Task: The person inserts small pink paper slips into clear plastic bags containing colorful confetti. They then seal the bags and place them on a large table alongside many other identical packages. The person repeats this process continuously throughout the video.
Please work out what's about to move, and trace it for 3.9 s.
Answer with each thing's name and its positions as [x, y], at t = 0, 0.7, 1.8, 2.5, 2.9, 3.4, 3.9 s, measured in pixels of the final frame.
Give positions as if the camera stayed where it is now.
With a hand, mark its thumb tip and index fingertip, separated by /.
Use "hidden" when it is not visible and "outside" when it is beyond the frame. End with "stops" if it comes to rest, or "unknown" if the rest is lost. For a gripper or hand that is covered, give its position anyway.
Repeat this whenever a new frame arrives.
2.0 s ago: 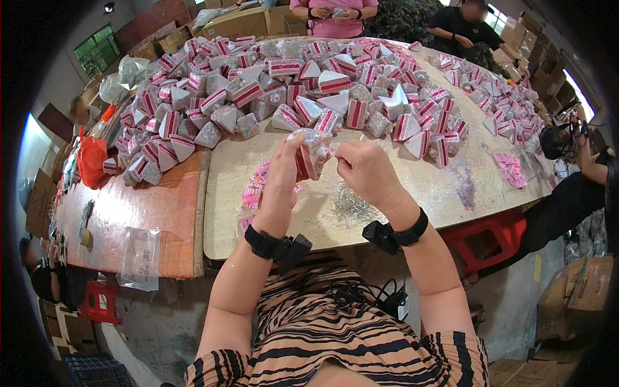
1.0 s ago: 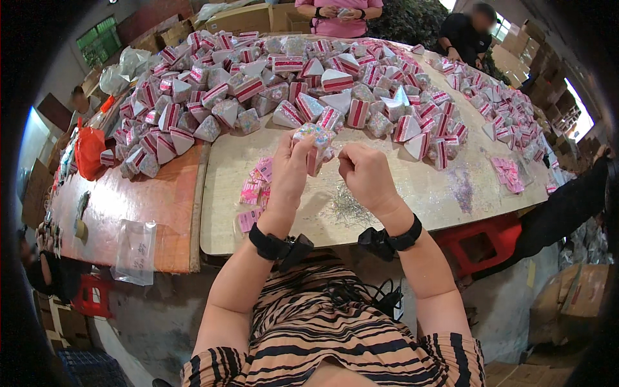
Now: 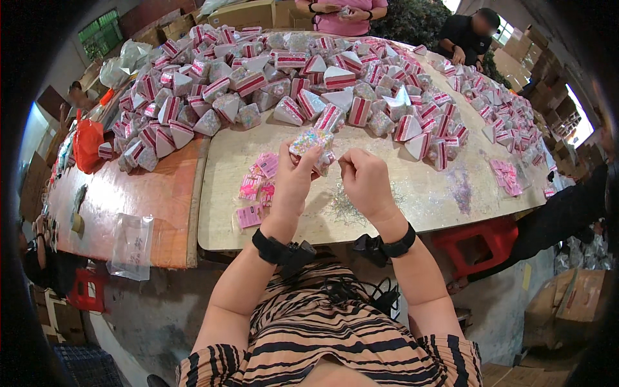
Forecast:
bagged cake-slice ornament with colorful confetti: [312, 149] [309, 153] [305, 161] [302, 165] [300, 161] [301, 161] [303, 166]
left hand: [317, 146]/[307, 140] [313, 152]/[303, 142] [297, 160]/[295, 151] [293, 162]/[290, 152] [302, 165]/[291, 152] [308, 168]/[290, 152] [312, 173]/[294, 157]
right hand: [347, 164]/[346, 162] [345, 167]/[342, 167] [334, 169]/[336, 169] stops

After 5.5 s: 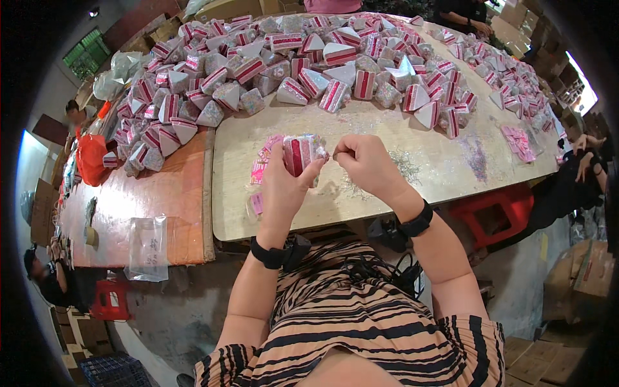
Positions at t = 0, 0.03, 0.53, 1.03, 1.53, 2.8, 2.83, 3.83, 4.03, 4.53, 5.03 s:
bagged cake-slice ornament with colorful confetti: [304, 155] [304, 155] [304, 169] [327, 192] [331, 191] [326, 181] [327, 181] [314, 154] [310, 158] stops
left hand: [319, 161]/[297, 155] [317, 161]/[296, 155] [311, 172]/[294, 167] [323, 184]/[319, 180] [331, 182]/[333, 186] [321, 187]/[325, 165] [320, 185]/[322, 162] [302, 156]/[304, 147] [299, 158]/[299, 150] [306, 160]/[296, 152] [308, 162]/[294, 151]
right hand: [340, 154]/[340, 154] [340, 154]/[340, 154] [343, 166]/[343, 166] [338, 182]/[335, 184] [345, 186]/[343, 184] [360, 190]/[362, 186] [360, 190]/[362, 185] [353, 167]/[354, 165] [337, 169]/[339, 167] [334, 165]/[336, 163] [337, 164]/[338, 163]

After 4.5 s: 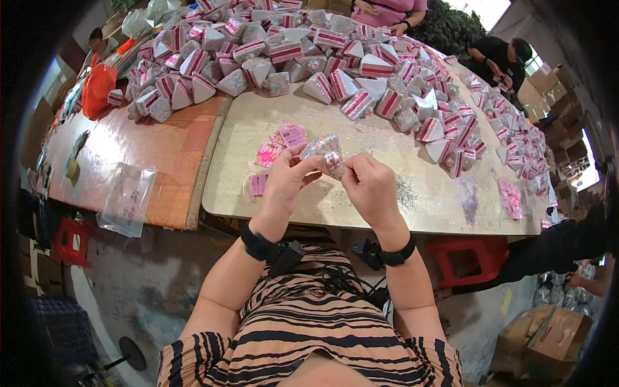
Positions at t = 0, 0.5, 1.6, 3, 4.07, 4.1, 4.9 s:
bagged cake-slice ornament with colorful confetti: [322, 156] [321, 155] [319, 151] [321, 163] [320, 169] [320, 169] [321, 187]
small pink paper tag: hidden hidden hidden hidden [352, 191] [352, 191] [368, 161]
left hand: [318, 156]/[309, 146] [321, 159]/[307, 144] [325, 162]/[305, 138] [327, 162]/[305, 145] [326, 165]/[305, 152] [326, 165]/[305, 153] [324, 171]/[306, 178]
right hand: [346, 169]/[349, 167] [349, 169]/[351, 168] [350, 170]/[352, 168] [351, 169]/[353, 171] [349, 169]/[348, 172] [349, 169]/[347, 172] [347, 185]/[349, 185]

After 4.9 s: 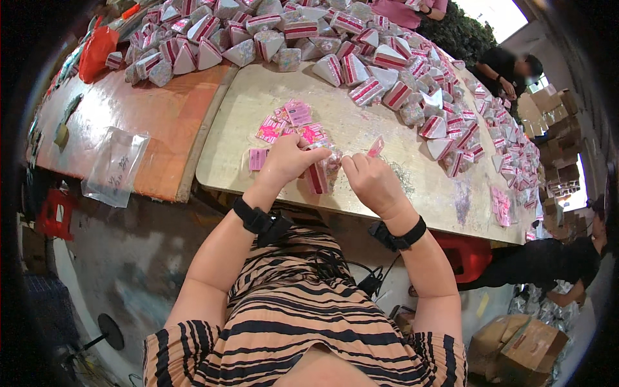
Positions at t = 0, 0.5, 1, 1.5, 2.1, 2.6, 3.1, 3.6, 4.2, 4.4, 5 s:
bagged cake-slice ornament with colorful confetti: [322, 168] [326, 162] [324, 158] [327, 160] [325, 166] [327, 165] [327, 160] stops
small pink paper tag: [375, 148] hidden hidden hidden hidden hidden [344, 170] [346, 176] hidden hidden hidden
left hand: [328, 153]/[307, 158] [330, 156]/[311, 139] [328, 154]/[309, 139] [328, 156]/[311, 138] [325, 158]/[308, 151] [326, 155]/[310, 151] [332, 167]/[319, 137] [335, 165]/[328, 138] [335, 166]/[328, 139] [335, 165]/[327, 139] [333, 171]/[326, 138]
right hand: [350, 170]/[353, 170] [349, 167]/[351, 165] [351, 162]/[355, 152] [351, 160]/[356, 154] [348, 161]/[351, 155] [347, 156]/[350, 149] [345, 157]/[348, 150] [344, 157]/[347, 153] [349, 169]/[346, 161] [348, 168]/[346, 164] [348, 163]/[348, 163]

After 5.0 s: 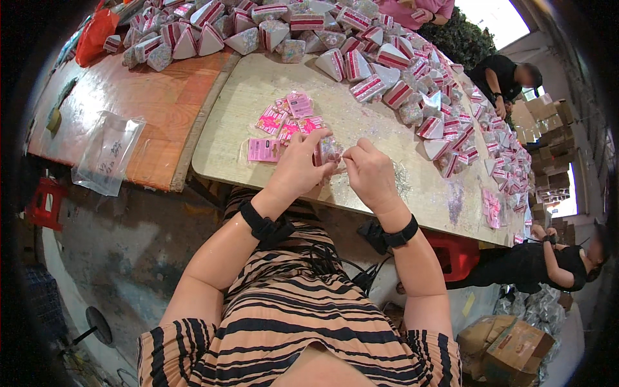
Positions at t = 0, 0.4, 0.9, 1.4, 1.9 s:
left hand: [333, 166]/[327, 132] [335, 166]/[329, 134] [337, 169]/[334, 135] [330, 164]/[325, 132] [331, 163]/[336, 146]

